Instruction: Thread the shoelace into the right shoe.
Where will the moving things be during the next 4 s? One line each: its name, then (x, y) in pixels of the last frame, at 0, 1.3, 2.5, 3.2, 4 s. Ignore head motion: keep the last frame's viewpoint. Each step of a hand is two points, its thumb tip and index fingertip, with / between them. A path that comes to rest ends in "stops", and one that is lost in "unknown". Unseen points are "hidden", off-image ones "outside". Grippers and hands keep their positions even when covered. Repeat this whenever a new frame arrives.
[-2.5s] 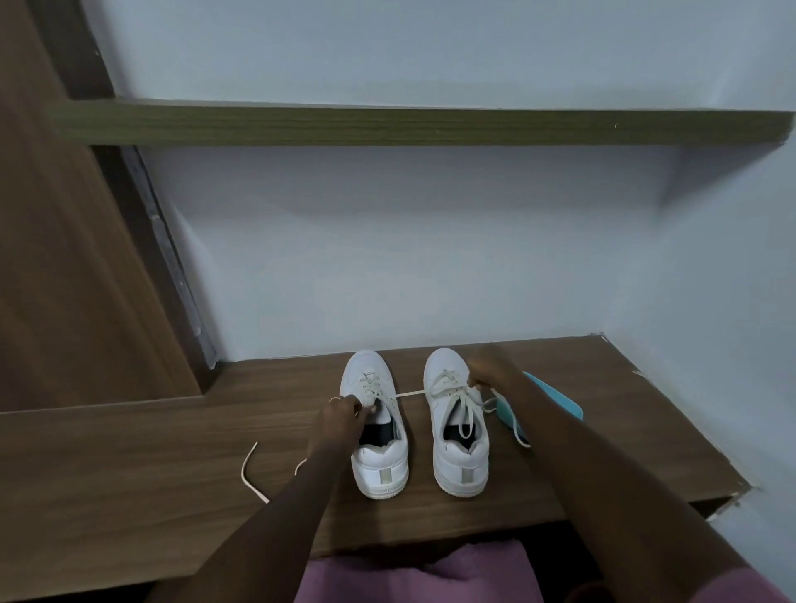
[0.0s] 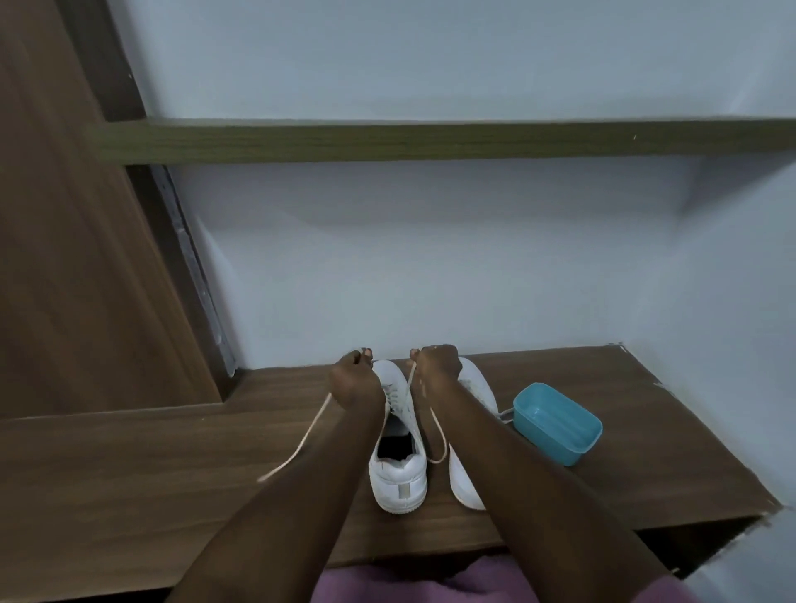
white shoelace: (394, 395) (390, 282) (385, 300) (389, 314) (383, 383)
left hand: (363, 359)/(375, 359) (391, 88)/(386, 88) (371, 113)/(384, 112) (406, 125)/(408, 122) (403, 320)/(420, 314)
right hand: (416, 351)/(408, 352) (411, 83)/(399, 81) (391, 307)/(397, 305) (387, 387)/(381, 392) (396, 386)/(396, 388)

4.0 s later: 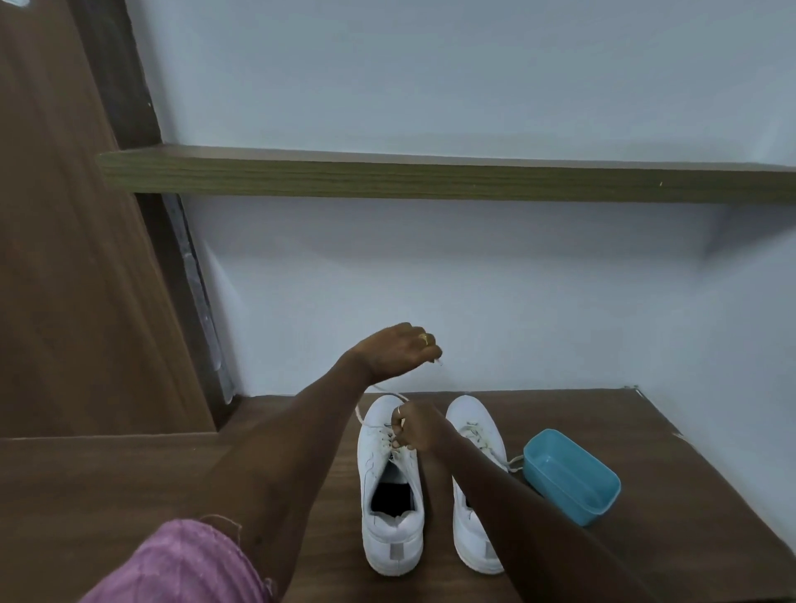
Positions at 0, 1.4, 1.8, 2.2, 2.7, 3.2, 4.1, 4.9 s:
white shoelace: (386, 425) (387, 446) (365, 444) (359, 447) (391, 447) (391, 453) (392, 444) (395, 431)
left hand: (410, 359)/(428, 355) (373, 417)/(368, 432) (317, 392)/(309, 403) (294, 438)/(284, 443) (388, 451)/(386, 452) (343, 475)/(352, 484) (336, 419)/(356, 440) (394, 401)/(391, 398)
right hand: (400, 428)/(399, 430) (412, 448)/(403, 456) (407, 447)/(402, 448) (406, 444)/(401, 446) (410, 443)/(403, 447) (427, 452)/(434, 470) (438, 452)/(442, 452) (416, 423)/(419, 419)

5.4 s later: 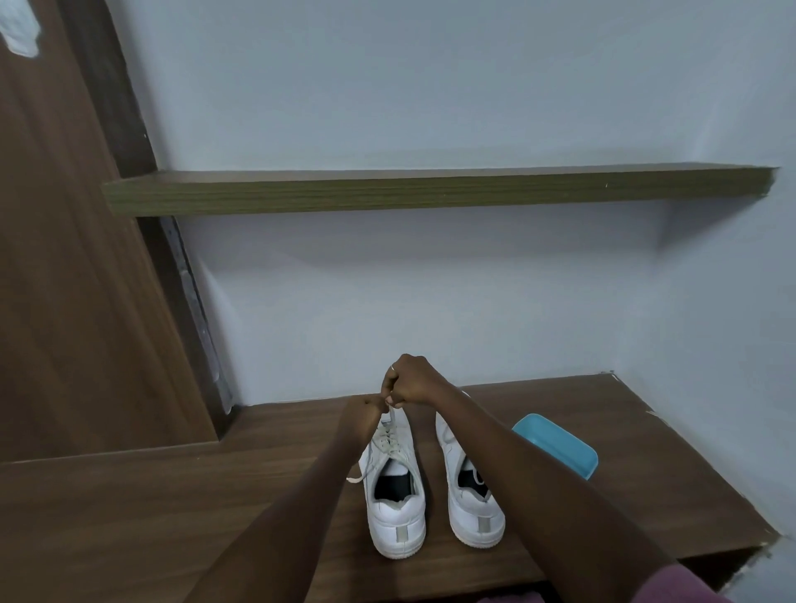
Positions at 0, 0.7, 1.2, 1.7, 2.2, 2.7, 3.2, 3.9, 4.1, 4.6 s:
white shoelace: (386, 425) (390, 415) (388, 416) (386, 416) (386, 423) (388, 433) (389, 420) (388, 433) (387, 437) (385, 448)
left hand: (383, 407)/(388, 411) (386, 407)/(374, 417) (391, 406)/(395, 413) (380, 398)/(380, 414) (381, 400)/(382, 417) (389, 421)/(380, 436) (383, 412)/(390, 420) (381, 418)/(384, 425) (369, 422)/(382, 421) (325, 448)/(335, 450)
right hand: (405, 399)/(389, 400) (393, 393)/(395, 392) (382, 396)/(389, 394) (396, 403)/(397, 401) (379, 412)/(390, 405) (398, 403)/(397, 410) (406, 412)/(395, 414) (392, 424)/(387, 430) (405, 426)/(396, 433) (438, 427)/(437, 430)

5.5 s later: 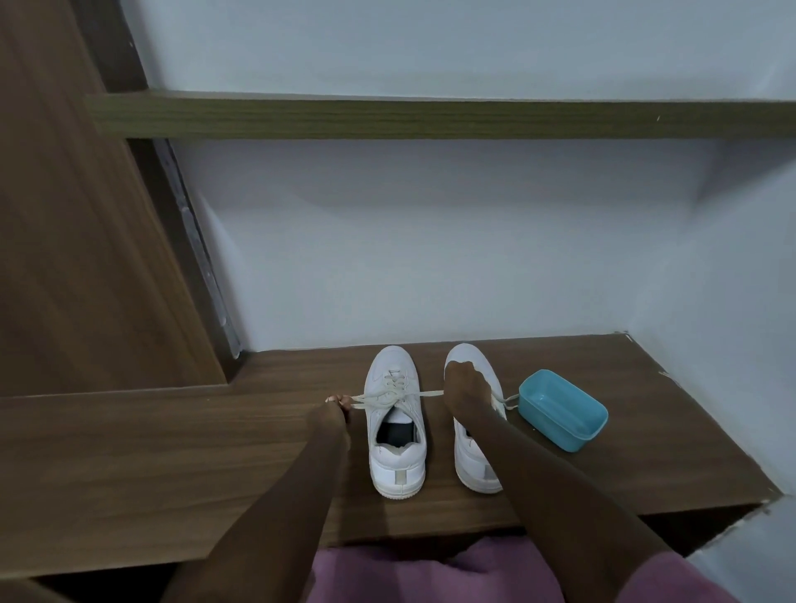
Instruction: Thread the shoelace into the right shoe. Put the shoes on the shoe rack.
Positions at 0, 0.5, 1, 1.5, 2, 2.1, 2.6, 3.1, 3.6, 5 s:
white sneaker: (396, 423) (396, 423) (396, 420) (400, 416) (410, 383) (415, 377) (450, 329) (649, 348) outside outside
white sneaker: (476, 418) (476, 418) (476, 418) (479, 415) (466, 379) (467, 377) (518, 333) (740, 403) outside outside
white shoelace: (393, 397) (395, 388) (394, 390) (396, 394) (409, 365) (415, 360) (452, 313) (660, 325) outside outside
left hand: (332, 407)/(339, 403) (369, 382)/(376, 366) (409, 426)/(410, 415) (411, 449)/(412, 431) (433, 434)/(426, 421) (424, 440)/(422, 431) (431, 414)/(449, 388) (657, 411)/(634, 411) outside outside
right hand: (455, 377)/(451, 376) (433, 363)/(428, 361) (425, 417)/(422, 414) (464, 438)/(462, 432) (446, 454)/(452, 435) (443, 458)/(451, 438) (492, 371)/(490, 388) (673, 464)/(686, 444) outside outside

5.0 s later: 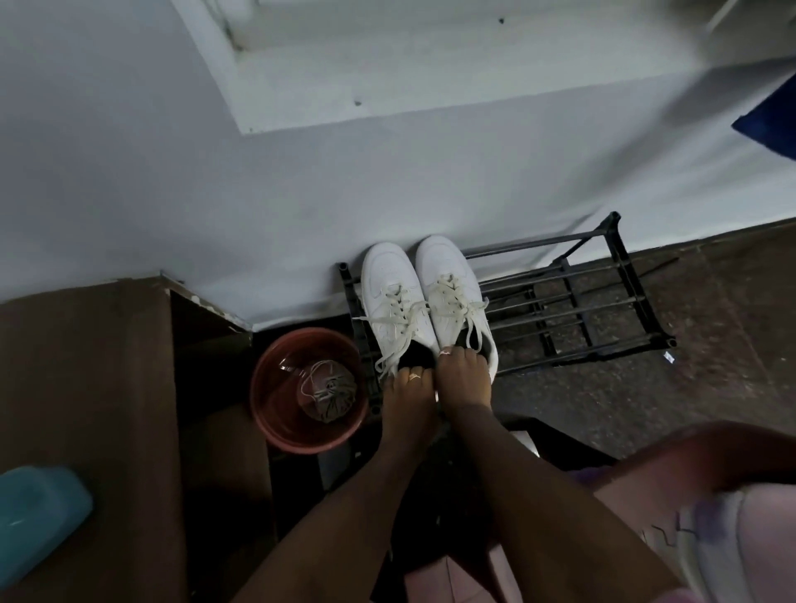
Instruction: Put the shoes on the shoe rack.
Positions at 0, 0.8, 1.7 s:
blue plastic container: (35, 520) (10, 523) (26, 355)
left hand: (439, 399)/(433, 398) outside outside
right hand: (450, 374)/(451, 377) outside/(25, 471) (38, 368)/(65, 349)

